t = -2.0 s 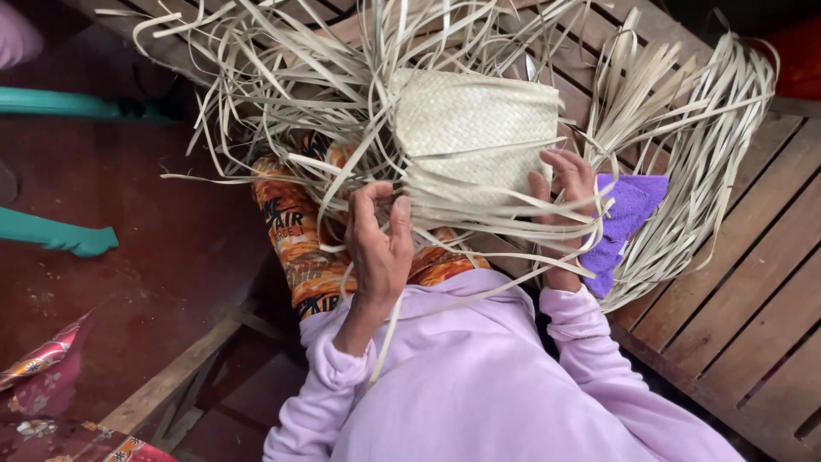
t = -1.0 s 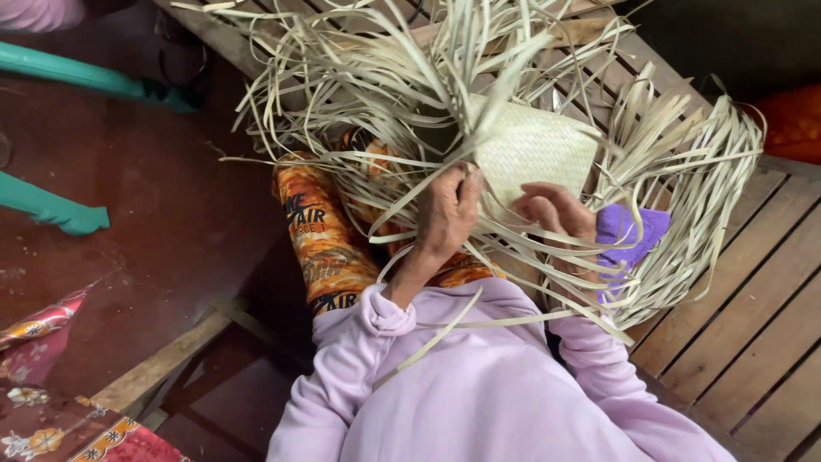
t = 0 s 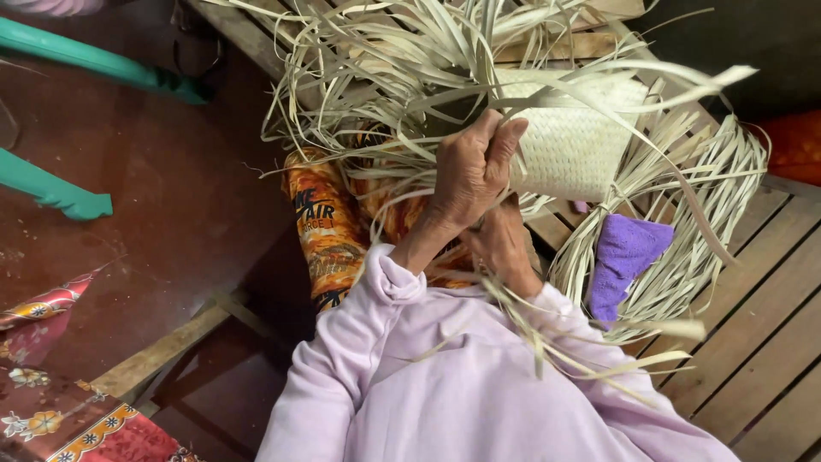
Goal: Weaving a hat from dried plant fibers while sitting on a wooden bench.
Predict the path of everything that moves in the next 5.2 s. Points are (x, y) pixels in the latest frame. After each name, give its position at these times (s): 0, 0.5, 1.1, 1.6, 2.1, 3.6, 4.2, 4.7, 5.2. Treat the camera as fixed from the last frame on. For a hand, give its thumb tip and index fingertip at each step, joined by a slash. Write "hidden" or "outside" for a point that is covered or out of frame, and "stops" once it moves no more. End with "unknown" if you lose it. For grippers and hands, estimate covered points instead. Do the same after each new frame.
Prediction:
partly woven straw hat with loose fiber ends: (564, 135) (586, 93) (513, 123) (474, 150) (473, 165) (452, 208) stops
left hand: (523, 125)/(504, 149) (489, 153)/(471, 179) (404, 165)/(407, 182) (379, 177)/(381, 199) (382, 199)/(370, 203) (511, 213)/(504, 188) (507, 202)/(503, 188) (501, 195)/(491, 184) (495, 192)/(489, 189)
right hand: (457, 229)/(478, 205) (476, 185)/(490, 165) (532, 146)/(542, 131) (573, 96)/(565, 90) (585, 113)/(571, 88) (504, 213)/(506, 190) (510, 201)/(504, 192) (505, 201)/(500, 189) (490, 198)/(492, 191)

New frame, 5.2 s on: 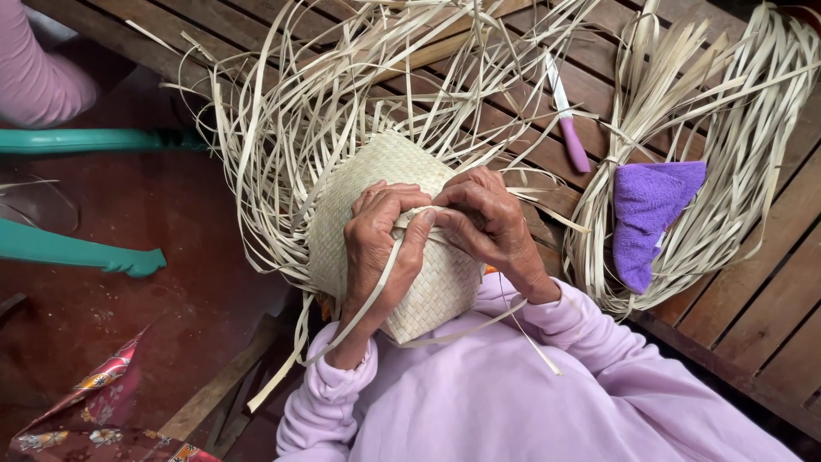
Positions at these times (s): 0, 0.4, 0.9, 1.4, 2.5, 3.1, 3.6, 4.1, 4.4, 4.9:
partly woven straw hat with loose fiber ends: (395, 235) (393, 231) (394, 231) (400, 230) (411, 224) (410, 224) (408, 222) (411, 222) (414, 214) (403, 214)
left hand: (433, 209)/(428, 206) (437, 208)/(431, 205) (439, 205)/(434, 208) (461, 214)/(451, 199) (452, 202)/(447, 202) (450, 199)/(445, 203) (449, 194)/(443, 200) (454, 187)/(444, 186) (411, 172)/(428, 152) (429, 167)/(445, 135)
right hand: (432, 215)/(434, 206) (436, 210)/(437, 207) (436, 209)/(438, 206) (462, 214)/(460, 197) (482, 210)/(476, 198) (466, 205)/(462, 198) (472, 196)/(466, 190) (493, 213)/(492, 212) (506, 196)/(505, 185) (463, 171)/(453, 133)

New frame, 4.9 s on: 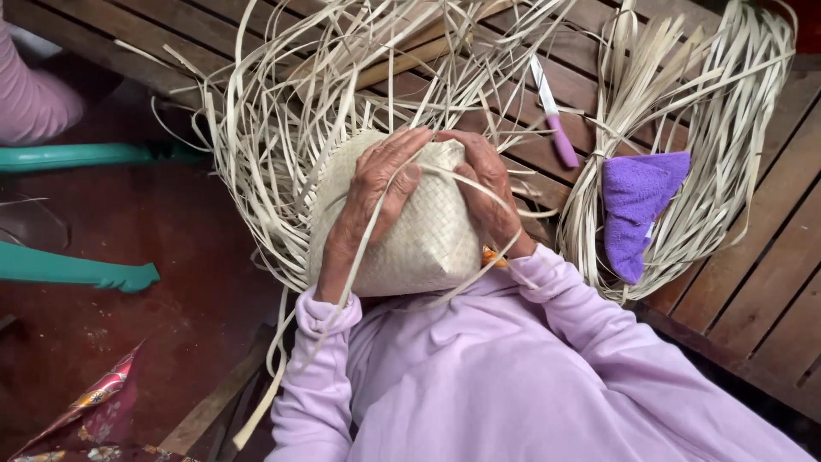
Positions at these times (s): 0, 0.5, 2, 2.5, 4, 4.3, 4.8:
partly woven straw hat with loose fiber ends: (395, 213) (396, 213) (412, 209) (441, 162) (423, 154) stops
left hand: (419, 165)/(433, 133) (456, 185)/(459, 135) (466, 169)/(468, 129) (510, 137)/(502, 77) (357, 251)/(350, 246) (358, 244)/(339, 227) (379, 217)/(379, 214)
right hand: (453, 168)/(441, 132) (460, 193)/(468, 120) (501, 166)/(480, 154) (554, 88)/(519, 81) (420, 197)/(418, 159) (394, 223)/(380, 203) (384, 227)/(385, 218)

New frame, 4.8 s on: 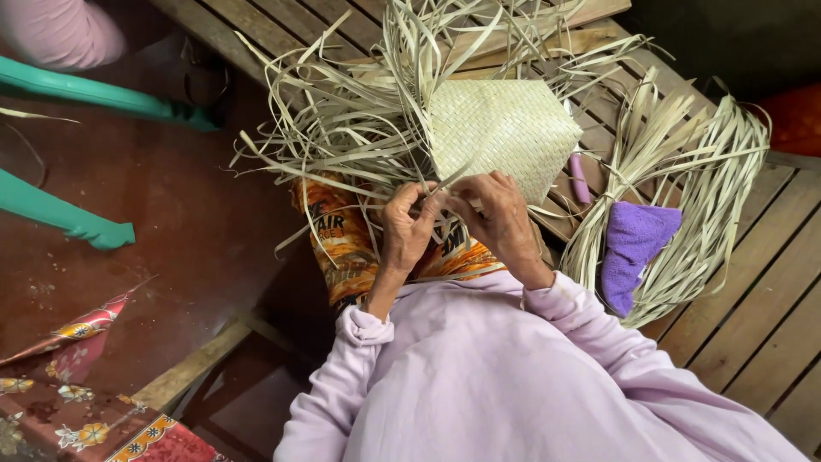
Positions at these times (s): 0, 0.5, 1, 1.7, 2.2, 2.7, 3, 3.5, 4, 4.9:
left hand: (442, 192)/(439, 191) (443, 170)/(439, 198) (443, 165)/(440, 190) (439, 166)/(438, 190) (448, 174)/(446, 189) (438, 160)/(440, 169) (405, 128)/(412, 135) (412, 148)/(406, 169) (450, 183)/(447, 192) (442, 179)/(429, 181)
right hand: (446, 201)/(450, 193) (451, 203)/(449, 218) (490, 232)/(490, 243) (573, 238)/(570, 220) (457, 209)/(465, 218) (458, 210)/(474, 232) (458, 209)/(473, 231) (461, 209)/(470, 230) (470, 188)/(459, 179) (449, 175)/(430, 173)

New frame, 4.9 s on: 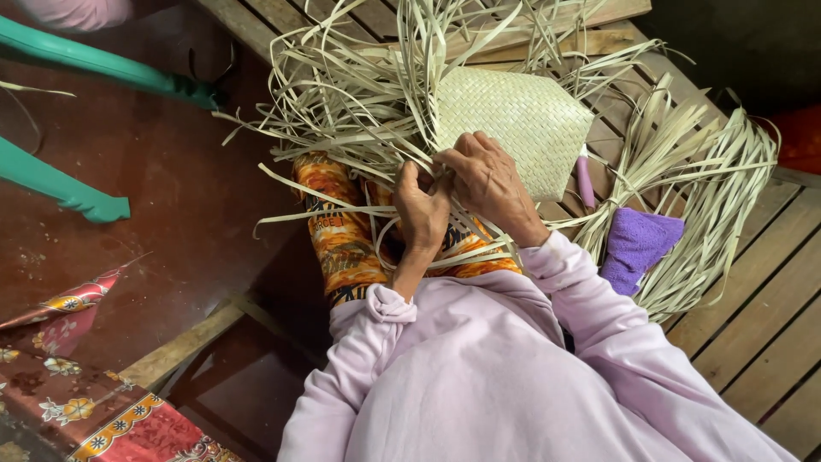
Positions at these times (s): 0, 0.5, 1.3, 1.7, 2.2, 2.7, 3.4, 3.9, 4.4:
partly woven straw hat with loose fiber ends: (509, 133) (515, 137) (519, 139) (522, 142) (516, 139) (509, 145) (505, 156) (501, 157) (512, 152)
left hand: (449, 173)/(436, 174) (447, 173)/(440, 175) (456, 168)/(449, 178) (458, 169)/(453, 182) (455, 169)/(447, 184) (448, 183)/(434, 205) (432, 207)/(435, 209) (430, 218)/(429, 221) (430, 216)/(436, 212)
right hand: (457, 170)/(438, 166) (464, 184)/(460, 176) (463, 221)/(466, 217) (451, 321)/(448, 312) (500, 411)/(478, 416) (532, 131)/(540, 111) (533, 144)/(541, 125) (529, 139)/(537, 123) (478, 177)/(471, 170)

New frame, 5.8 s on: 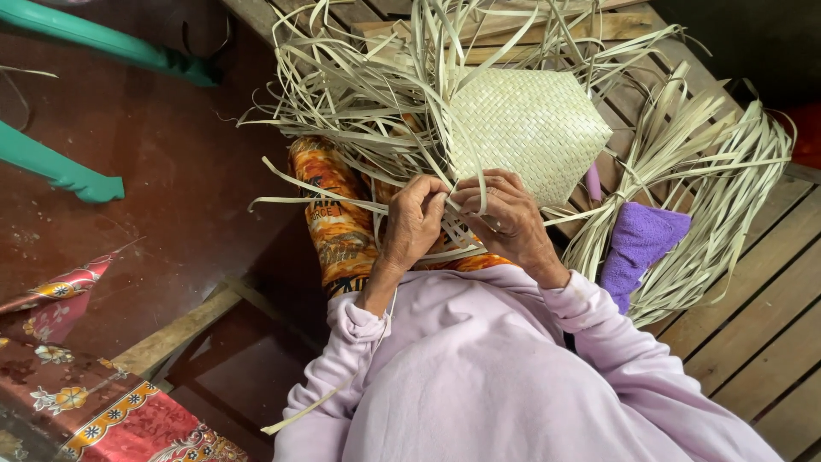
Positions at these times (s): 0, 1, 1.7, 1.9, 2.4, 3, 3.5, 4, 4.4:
right hand: (454, 213)/(459, 214) (472, 231)/(479, 226) (442, 187)/(440, 198) (447, 190)/(444, 203) (439, 176)/(439, 171) (467, 215)/(474, 219) (464, 220)/(483, 219) (433, 174)/(437, 190) (434, 159)/(443, 167)

